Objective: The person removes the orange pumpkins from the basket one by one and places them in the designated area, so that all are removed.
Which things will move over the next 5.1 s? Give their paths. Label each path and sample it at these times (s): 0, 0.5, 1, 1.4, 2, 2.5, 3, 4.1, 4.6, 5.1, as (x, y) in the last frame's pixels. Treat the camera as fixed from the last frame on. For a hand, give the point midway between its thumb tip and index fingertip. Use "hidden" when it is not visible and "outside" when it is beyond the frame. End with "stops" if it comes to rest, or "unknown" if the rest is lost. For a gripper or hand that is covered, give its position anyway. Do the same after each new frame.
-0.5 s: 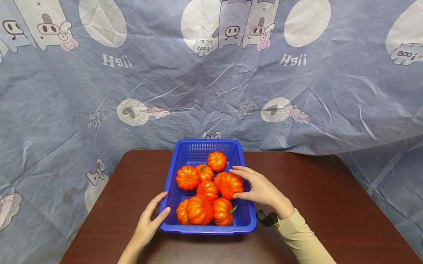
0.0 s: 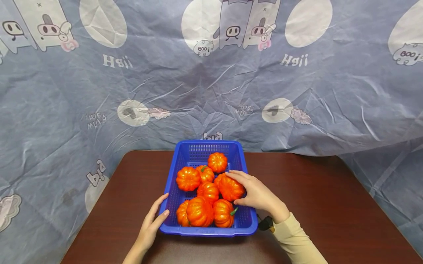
orange pumpkin: (232, 187) (233, 182) (247, 174) (261, 171) (269, 174) (266, 180) (263, 181) (268, 179) stops
right hand: (235, 189) (237, 182) (253, 174) (268, 173) (276, 175) (274, 182) (273, 183) (280, 177) (281, 168) (266, 163)

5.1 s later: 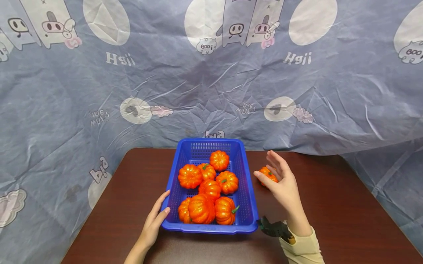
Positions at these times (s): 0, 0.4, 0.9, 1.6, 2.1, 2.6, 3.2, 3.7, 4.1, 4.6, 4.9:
orange pumpkin: (202, 209) (202, 209) (202, 209) (202, 209) (202, 208) (206, 201) (228, 183) (254, 172) (271, 168) (289, 167) (297, 171)
right hand: (268, 162) (244, 168) (214, 182) (202, 199) (202, 204) (210, 196) (235, 180) (264, 170) (283, 168) (301, 168) (308, 172)

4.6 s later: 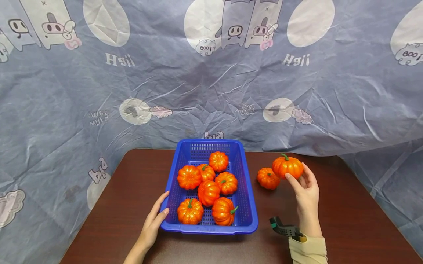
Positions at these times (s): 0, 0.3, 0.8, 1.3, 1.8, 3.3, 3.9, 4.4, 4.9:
orange pumpkin: (288, 168) (296, 171) (297, 178) (295, 181) stops
right hand: (299, 169) (307, 172) (310, 181) (306, 185) (305, 187) (259, 140) (217, 139) (200, 152) (198, 160)

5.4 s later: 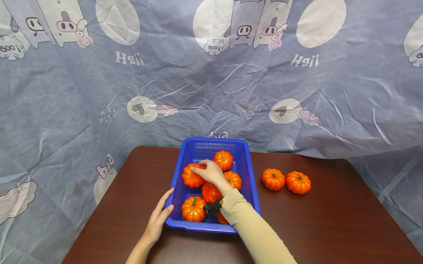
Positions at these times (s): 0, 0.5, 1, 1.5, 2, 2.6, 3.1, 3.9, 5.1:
orange pumpkin: (194, 176) (193, 177) (194, 177) (196, 174) (204, 166) (233, 151) (265, 149) (320, 165) (323, 183)
right hand: (200, 166) (198, 168) (200, 171) (202, 167) (210, 160) (242, 149) (277, 149) (331, 167) (335, 187)

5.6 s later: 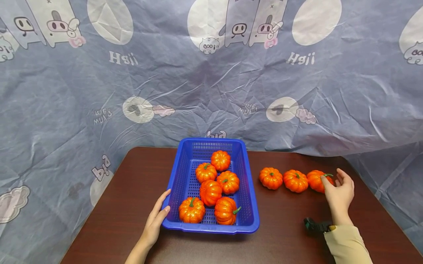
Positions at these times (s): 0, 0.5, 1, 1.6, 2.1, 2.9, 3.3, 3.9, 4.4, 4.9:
orange pumpkin: (228, 182) (228, 182) (228, 182) (228, 182) (228, 182) (227, 184) (225, 184) (233, 172) (256, 177) (273, 185)
right hand: (337, 173) (310, 156) (277, 150) (240, 160) (226, 171) (227, 181) (227, 174) (243, 162) (268, 166) (286, 176)

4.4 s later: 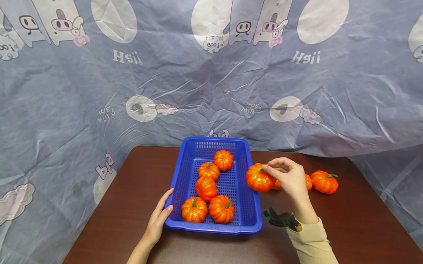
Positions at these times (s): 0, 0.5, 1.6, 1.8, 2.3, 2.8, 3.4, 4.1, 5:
orange pumpkin: (260, 177) (277, 186) (278, 202) stops
right hand: (272, 166) (290, 176) (291, 189) (292, 188) (293, 174) (278, 157) (246, 147) (216, 163) (212, 182)

